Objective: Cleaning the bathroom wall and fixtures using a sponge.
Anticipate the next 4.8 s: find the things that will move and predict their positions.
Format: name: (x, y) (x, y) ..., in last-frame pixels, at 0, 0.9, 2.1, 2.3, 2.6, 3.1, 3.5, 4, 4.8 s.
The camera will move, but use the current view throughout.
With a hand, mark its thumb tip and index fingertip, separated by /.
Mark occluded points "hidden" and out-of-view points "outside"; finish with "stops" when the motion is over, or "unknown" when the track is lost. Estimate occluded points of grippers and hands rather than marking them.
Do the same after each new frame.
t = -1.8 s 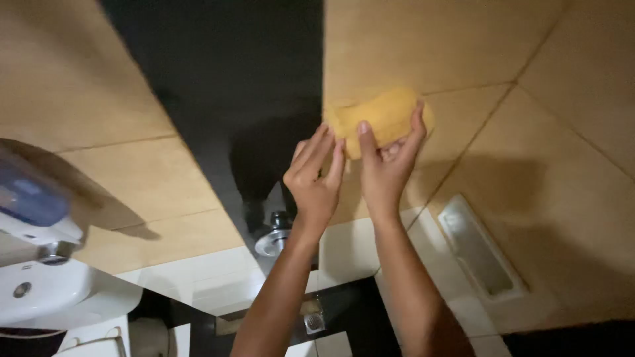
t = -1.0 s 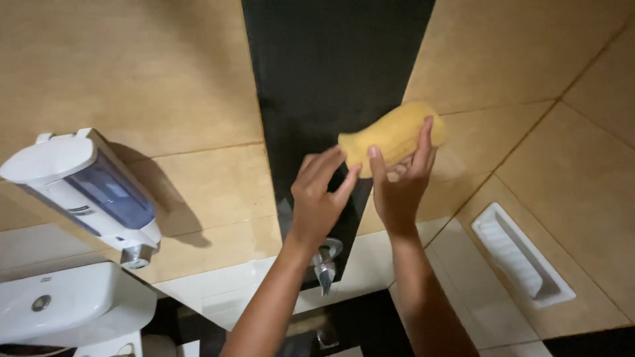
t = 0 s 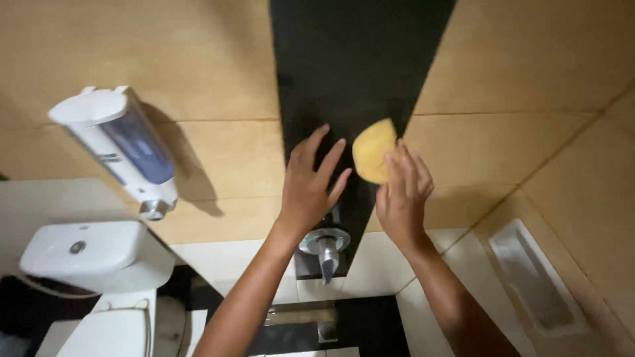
yellow sponge: (376, 152) (354, 170) (377, 89) (366, 131) (379, 90) (326, 148) (304, 113) (312, 84) (285, 117)
left hand: (348, 167)/(344, 139) (309, 186)/(309, 128) (309, 182)/(291, 125) (310, 183)/(291, 127) (310, 182)/(289, 127) (300, 184)/(265, 130) (280, 177)/(246, 131) (274, 181)/(235, 135) (277, 186)/(233, 142)
right hand: (384, 180)/(384, 152) (357, 177)/(341, 170) (384, 111)/(365, 98) (361, 154)/(350, 139) (386, 107)/(364, 92) (336, 156)/(309, 154) (309, 128)/(284, 119) (324, 94)/(292, 85) (290, 122)/(260, 120)

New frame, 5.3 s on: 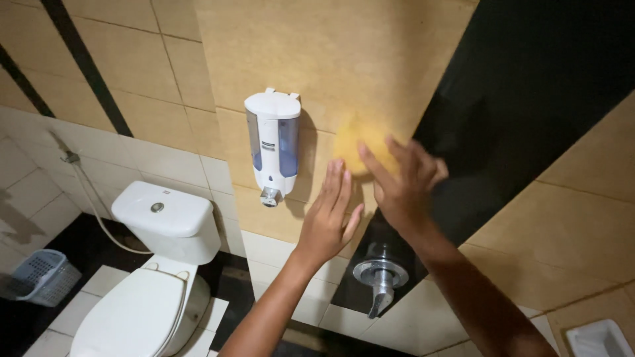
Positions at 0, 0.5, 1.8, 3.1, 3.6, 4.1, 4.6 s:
yellow sponge: (369, 147) (330, 166) (345, 159) (338, 222) (319, 220) (288, 210) (332, 213)
left hand: (364, 203)/(351, 170) (334, 212)/(317, 178) (330, 215)/(326, 182) (322, 223)/(309, 213) (303, 215)/(287, 211) (266, 208)/(254, 198) (319, 214)/(301, 202)
right hand: (376, 160)/(356, 151) (340, 178)/(319, 169) (348, 178)/(326, 164) (361, 228)/(374, 234) (334, 222)/(351, 229) (299, 210)/(319, 217) (353, 221)/(367, 234)

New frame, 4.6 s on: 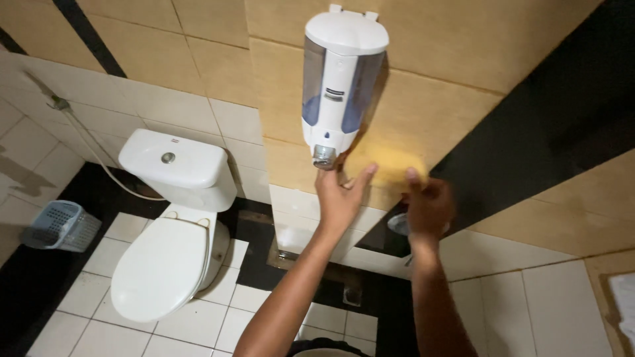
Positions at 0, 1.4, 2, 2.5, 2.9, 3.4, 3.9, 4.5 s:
yellow sponge: (385, 164) (401, 213) (458, 233) (444, 227) (407, 232) (545, 220) (501, 237) (559, 223)
left hand: (377, 166)/(352, 150) (380, 220)/(375, 224) (456, 240)/(443, 229) (418, 232)/(407, 235) (386, 233)/(379, 239) (529, 223)/(510, 220) (491, 241)/(480, 239) (550, 226)/(531, 221)
right hand: (406, 172)/(419, 186) (406, 221)/(430, 214) (472, 241)/(476, 252) (461, 229)/(479, 234) (419, 234)/(436, 234) (570, 229)/(577, 240) (518, 244)/(525, 245) (584, 230)/(594, 230)

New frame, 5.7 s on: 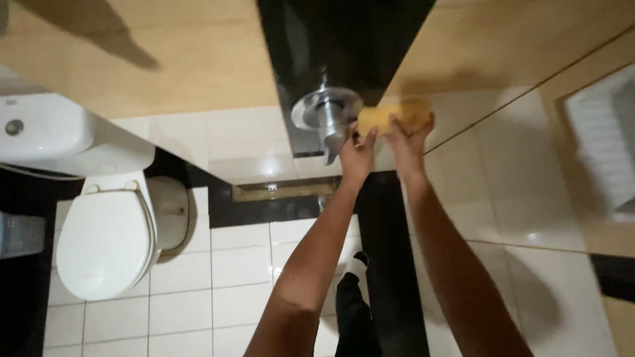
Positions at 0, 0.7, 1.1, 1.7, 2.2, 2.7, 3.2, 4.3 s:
yellow sponge: (394, 118) (386, 137) (370, 143) (373, 149) (371, 155) (364, 158) (365, 149) (327, 170)
left hand: (375, 130)/(362, 125) (329, 174)/(309, 157) (302, 186)/(304, 179) (308, 210)/(311, 202) (312, 212)/(318, 202) (305, 212)/(312, 200) (299, 219)/(305, 207) (305, 184)/(288, 175)
right hand: (391, 117)/(431, 112) (376, 145)/(420, 134) (351, 141)/(378, 136) (345, 138)/(377, 154) (353, 152)/(369, 156) (349, 157)/(360, 159) (348, 146)/(361, 152) (316, 154)/(332, 167)

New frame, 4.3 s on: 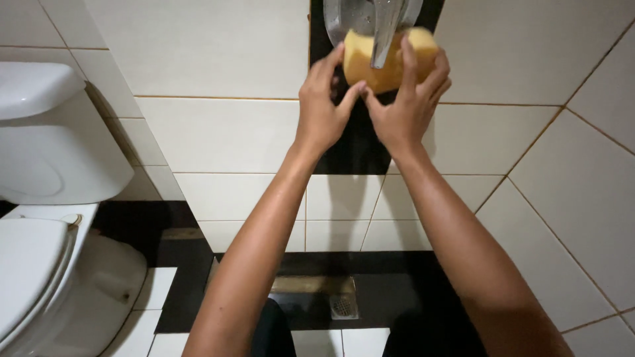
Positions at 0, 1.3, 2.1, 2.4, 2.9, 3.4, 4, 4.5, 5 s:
yellow sponge: (392, 60) (374, 163) (373, 150) (385, 129) (386, 134) (402, 102) (378, 168) (376, 172) (372, 177)
left hand: (361, 86)/(342, 45) (359, 174)/(346, 166) (319, 148)/(333, 107) (313, 147)/(336, 112) (325, 155)/(335, 115) (350, 179)/(343, 149) (363, 175)/(349, 161) (357, 175)/(347, 165) (366, 159)/(344, 138)
right hand: (367, 86)/(402, 41) (362, 181)/(374, 157) (362, 169)/(372, 142) (374, 149)/(387, 127) (373, 153)/(389, 131) (374, 125)/(405, 92) (361, 187)/(378, 160) (382, 178)/(404, 166) (381, 183)/(398, 174)

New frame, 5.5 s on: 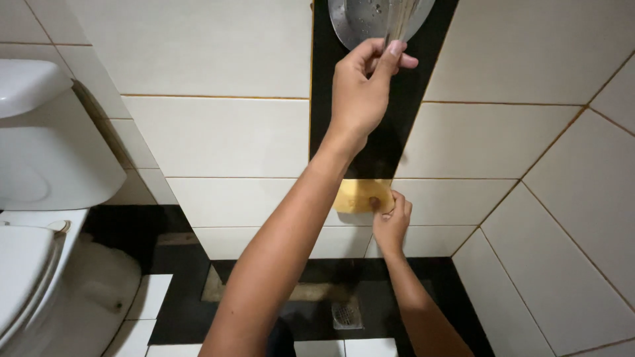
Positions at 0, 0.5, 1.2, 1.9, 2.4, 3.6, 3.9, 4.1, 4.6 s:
yellow sponge: (363, 196) (366, 179) (365, 138) (352, 140) (335, 165) (336, 168) (334, 197) (334, 239) (327, 250)
left hand: (397, 47)/(409, 54) (388, 67)/(389, 68) (346, 141)/(335, 111) (334, 145)/(327, 118) (316, 174)/(306, 152) (319, 174)/(315, 153) (326, 207)/(311, 189) (323, 249)/(313, 239) (316, 256)/(303, 241)
right hand: (373, 200)/(388, 193) (382, 187)/(395, 180) (375, 141)/(392, 141) (363, 149)/(379, 152) (345, 174)/(361, 170) (348, 174)/(362, 158) (345, 203)/(357, 188) (345, 243)/(353, 231) (332, 249)/(348, 256)

